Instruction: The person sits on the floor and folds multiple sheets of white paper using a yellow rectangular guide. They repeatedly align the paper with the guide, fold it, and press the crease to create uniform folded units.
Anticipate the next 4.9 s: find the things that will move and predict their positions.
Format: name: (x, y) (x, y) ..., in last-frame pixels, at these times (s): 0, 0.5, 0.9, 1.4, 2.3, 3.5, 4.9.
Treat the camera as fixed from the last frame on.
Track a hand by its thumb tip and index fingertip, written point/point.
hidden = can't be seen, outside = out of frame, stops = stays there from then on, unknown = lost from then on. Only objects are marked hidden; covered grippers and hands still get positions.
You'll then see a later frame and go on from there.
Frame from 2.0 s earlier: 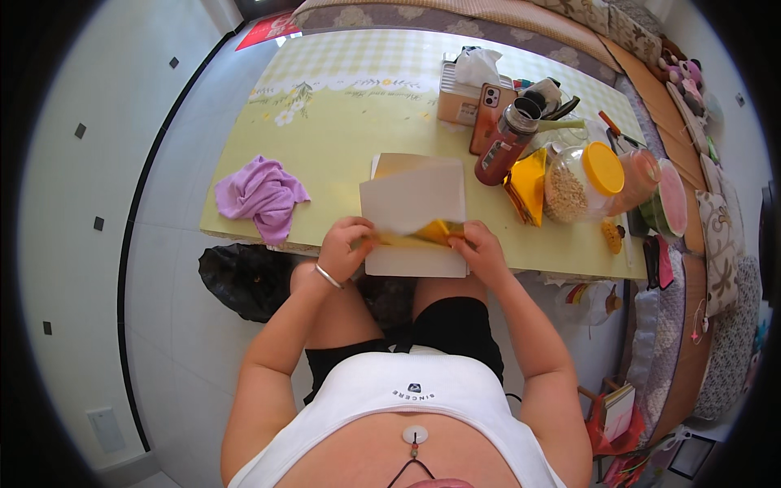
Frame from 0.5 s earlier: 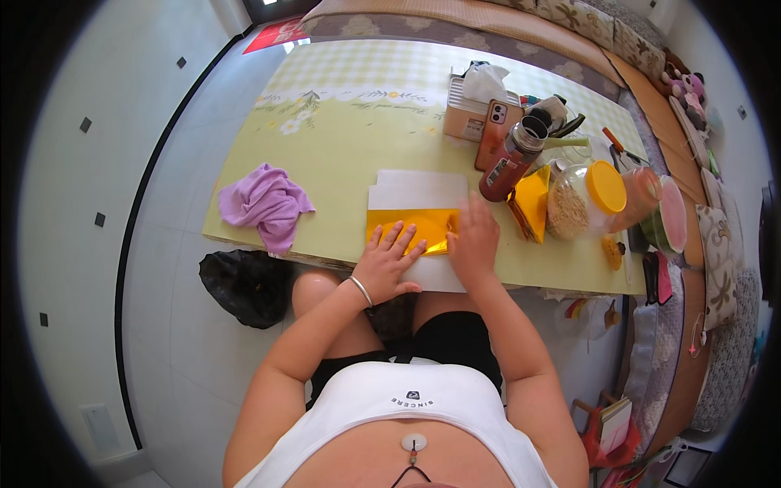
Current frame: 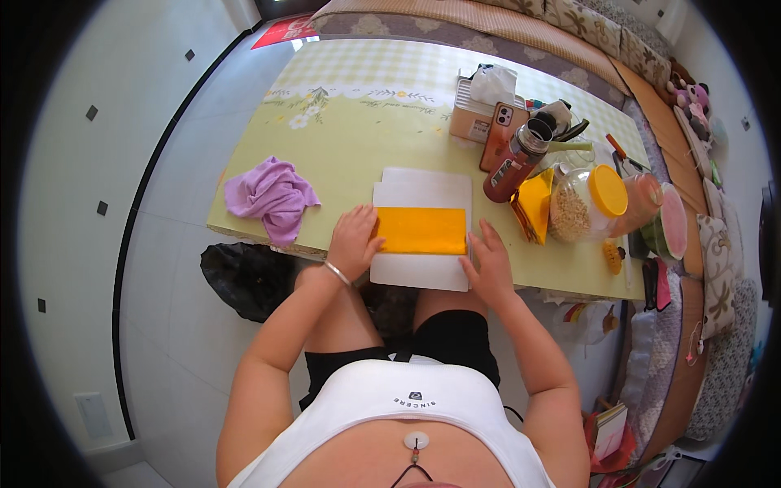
gold foil paper sheet with white back: (420, 231) (423, 230) (423, 237) (427, 246) (428, 249) (423, 254) (431, 243)
left hand: (383, 245)/(381, 211) (383, 218)/(382, 216) (383, 222)/(383, 224) (391, 242)/(386, 240) (392, 250)/(385, 248) (364, 262)/(388, 246) (404, 237)/(414, 237)
right hand: (460, 261)/(471, 229) (464, 230)/(470, 216) (470, 223)/(468, 227) (469, 235)/(471, 242) (470, 244)/(474, 248) (459, 274)/(461, 246) (470, 267)/(463, 256)

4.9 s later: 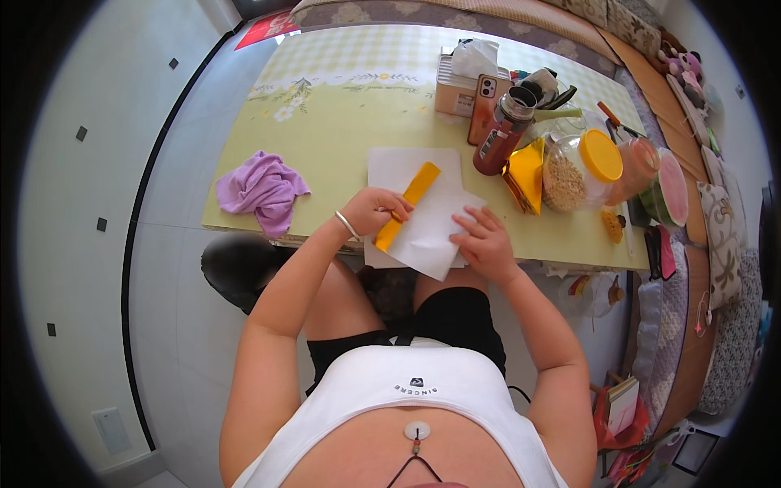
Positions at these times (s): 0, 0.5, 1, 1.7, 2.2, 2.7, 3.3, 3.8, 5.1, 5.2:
gold foil paper sheet with white back: (423, 222) (418, 206) (422, 209) (420, 205) (418, 204) (415, 201) (408, 195) (407, 194) (404, 222) (404, 222)
left hand: (396, 218)/(406, 217) (400, 247)/(401, 240) (392, 207)/(385, 198) (428, 244)/(419, 200) (427, 253)/(424, 204) (392, 226)/(386, 188) (415, 219)/(407, 221) (412, 218)/(402, 224) (379, 254)/(389, 239) (379, 253)/(387, 239)
right hand: (466, 244)/(457, 233) (426, 248)/(430, 242) (453, 210)/(463, 206) (455, 204)/(464, 204) (425, 236)/(433, 199) (449, 230)/(446, 208) (438, 213)/(446, 209) (414, 251)/(421, 212) (411, 253)/(415, 237) (408, 253)/(413, 237)

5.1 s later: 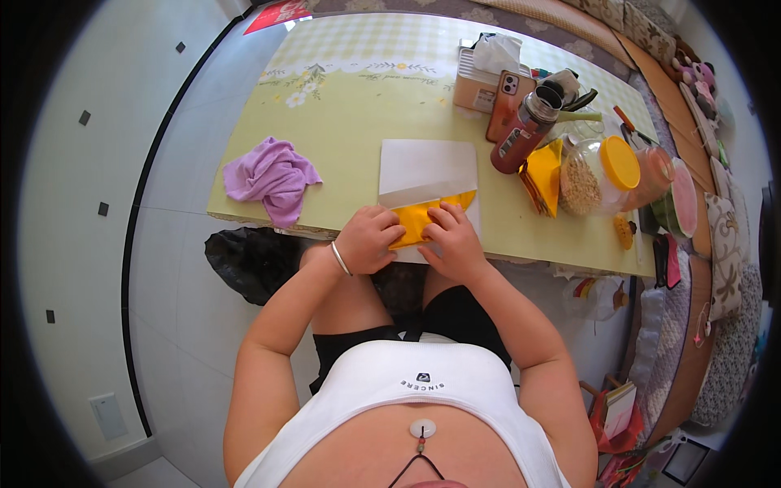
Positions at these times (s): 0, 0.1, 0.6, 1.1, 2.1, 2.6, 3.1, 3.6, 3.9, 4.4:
gold foil paper sheet with white back: (417, 217) (418, 217) (421, 210) (421, 210) (428, 214) (433, 221) (429, 223) (427, 200) (425, 192) (430, 200)
left hand: (391, 248)/(402, 233) (390, 247)/(400, 234) (391, 212)/(392, 190) (391, 210)/(389, 188) (409, 206)/(406, 191) (414, 227)/(418, 212) (392, 234)/(398, 216) (383, 211)/(379, 204) (379, 198)/(378, 193) (382, 204)/(383, 195)
right hand: (423, 248)/(428, 233) (421, 248)/(427, 233) (423, 230)/(433, 231) (425, 228)/(418, 209) (452, 208)/(449, 180) (455, 219)/(447, 197) (463, 226)/(454, 200) (467, 211)/(466, 207) (468, 209)/(467, 204) (474, 214)/(471, 211)

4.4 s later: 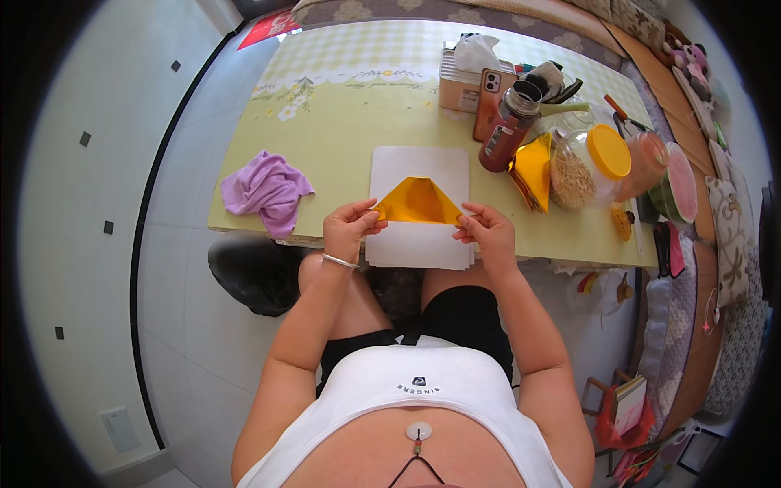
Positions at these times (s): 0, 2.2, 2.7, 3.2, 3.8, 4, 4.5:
gold foil paper sheet with white back: (417, 204) (533, 167) stops
gold foil paper sheet with white back: hidden (364, 232) (419, 213) (421, 209) stops
left hand: (374, 210)/(375, 201) (399, 197)/(406, 189) (390, 271)/(398, 211) (382, 232)/(386, 226) (383, 207)/(369, 186) (381, 209)/(363, 187) (395, 211)/(401, 198)
right hand: (464, 214)/(461, 212) (412, 264)/(404, 232) (453, 260)/(453, 233) (457, 266)/(454, 213) (457, 205)/(467, 214) stops

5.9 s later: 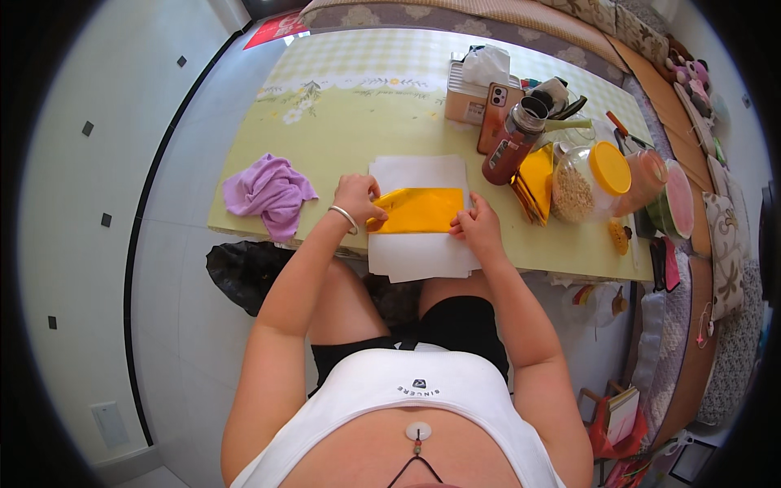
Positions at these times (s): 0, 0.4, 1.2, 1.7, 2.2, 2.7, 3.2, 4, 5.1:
gold foil paper sheet with white back: (417, 211) (415, 212) (416, 224) (416, 231) (416, 232) (416, 232) (420, 233) (427, 229) (431, 217)
left hand: (379, 215)/(373, 194) (372, 211)/(373, 203) (374, 222)/(365, 224) (373, 228)/(365, 228) (376, 225)/(373, 215) (372, 241)/(395, 224) (409, 247)/(406, 236) (401, 220)/(410, 212) (403, 210)/(397, 191)
right hand: (459, 212)/(468, 193) (458, 208)/(460, 196) (457, 212)/(461, 219) (456, 232)/(465, 235) (456, 235)/(462, 231) (428, 263)/(431, 229) (449, 246)/(450, 235) (461, 251)/(458, 246) (462, 220)/(471, 221)

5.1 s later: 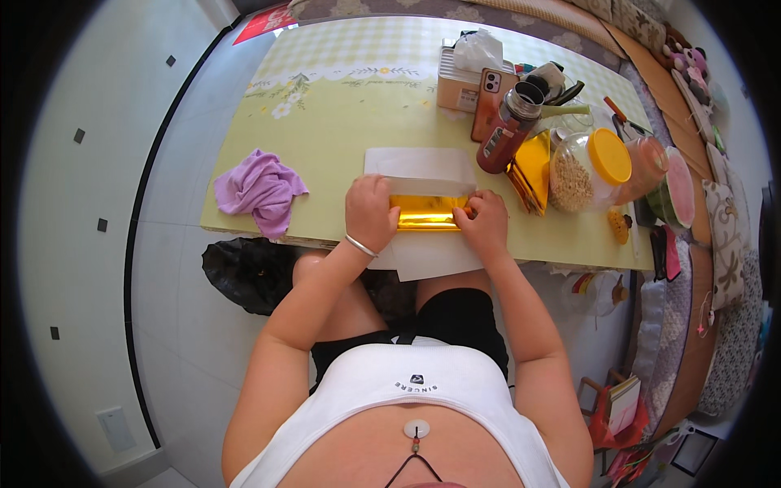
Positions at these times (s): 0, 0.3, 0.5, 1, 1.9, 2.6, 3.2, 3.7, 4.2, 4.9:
gold foil paper sheet with white back: (426, 209) (423, 210) (424, 210) (422, 214) (412, 194) (415, 202) (412, 211) (417, 208) stops
left hand: (396, 202)/(390, 183) (435, 259)/(430, 213) (435, 262)/(432, 213) (392, 260)/(390, 208) (424, 218)/(415, 222) (398, 225)/(394, 217) (383, 240)/(390, 231) (385, 211)/(384, 192) (388, 210)/(386, 190) (401, 206)/(395, 186)
right hand: (458, 211)/(467, 212) (458, 211)/(468, 213) (460, 211)/(471, 199) (451, 250)/(453, 216) (430, 241)/(431, 206) (419, 266)/(414, 221) (424, 244)/(430, 233) (417, 228)/(425, 228) (418, 224)/(412, 207) (438, 210)/(438, 191)

